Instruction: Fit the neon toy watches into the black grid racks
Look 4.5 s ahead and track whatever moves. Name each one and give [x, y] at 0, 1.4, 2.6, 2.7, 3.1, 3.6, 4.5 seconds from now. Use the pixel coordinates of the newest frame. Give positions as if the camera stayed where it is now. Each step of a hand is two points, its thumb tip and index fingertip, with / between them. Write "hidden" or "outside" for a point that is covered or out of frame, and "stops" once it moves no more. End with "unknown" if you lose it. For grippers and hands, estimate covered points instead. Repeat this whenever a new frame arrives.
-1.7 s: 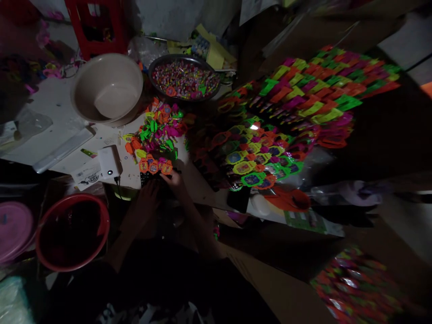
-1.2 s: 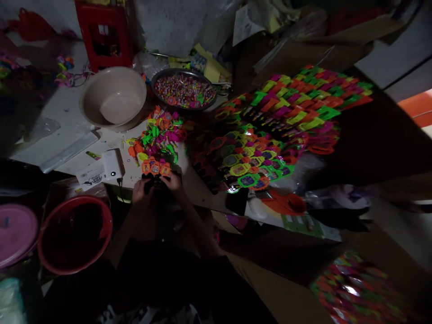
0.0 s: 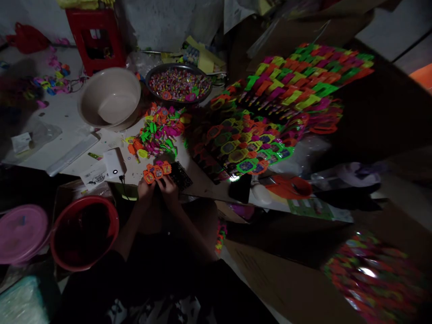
left hand: [154, 180]/[152, 176] [154, 179]/[151, 175] [159, 184]/[156, 176] [160, 184]/[156, 174] [155, 173]/[155, 169] [153, 178]/[153, 171] [154, 169]/[156, 167]

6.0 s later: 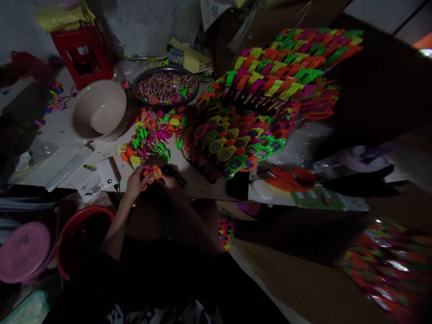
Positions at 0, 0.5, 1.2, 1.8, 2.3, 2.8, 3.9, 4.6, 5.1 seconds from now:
black grid rack: [155, 186] [155, 187] [158, 188] [147, 196] stops
orange toy watch: [157, 173] [158, 174] [158, 176] [149, 183] [148, 183] [147, 183] [147, 181] stops
green toy watch: hidden hidden hidden hidden [158, 155] [159, 152] [156, 175] stops
left hand: [152, 172]/[150, 167] [152, 173]/[150, 166] [147, 195]/[143, 186] [137, 188]/[137, 187] [138, 187]/[137, 186] [137, 186]/[135, 187] [137, 186]/[136, 185] [137, 189]/[136, 186] [143, 189]/[138, 185]
right hand: [156, 180]/[154, 177] [157, 181]/[154, 179] [168, 164]/[161, 159] [169, 151]/[164, 150] [167, 159]/[162, 157] [164, 162]/[161, 163] [150, 183]/[150, 182] [159, 166]/[152, 163] [160, 160]/[152, 160]

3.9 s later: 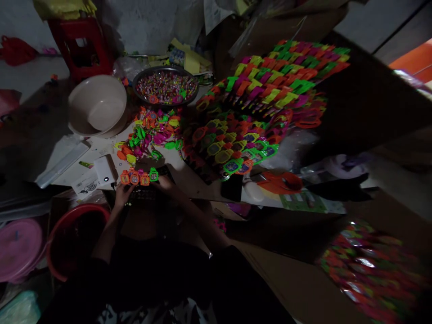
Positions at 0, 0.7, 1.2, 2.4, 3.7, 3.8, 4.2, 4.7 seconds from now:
green toy watch: [154, 175] [152, 176] [154, 177] [154, 174] [152, 170] [151, 170] [148, 168] [148, 167]
green toy watch: hidden [155, 155] [153, 158] [164, 180] [157, 177] [156, 177] [153, 175] [152, 173]
green toy watch: [172, 145] [172, 145] [172, 145] [172, 145] hidden hidden [163, 170] [158, 166]
right hand: [148, 182]/[147, 180] [157, 166]/[150, 162] [157, 159]/[150, 159] [155, 186]/[155, 186] unknown

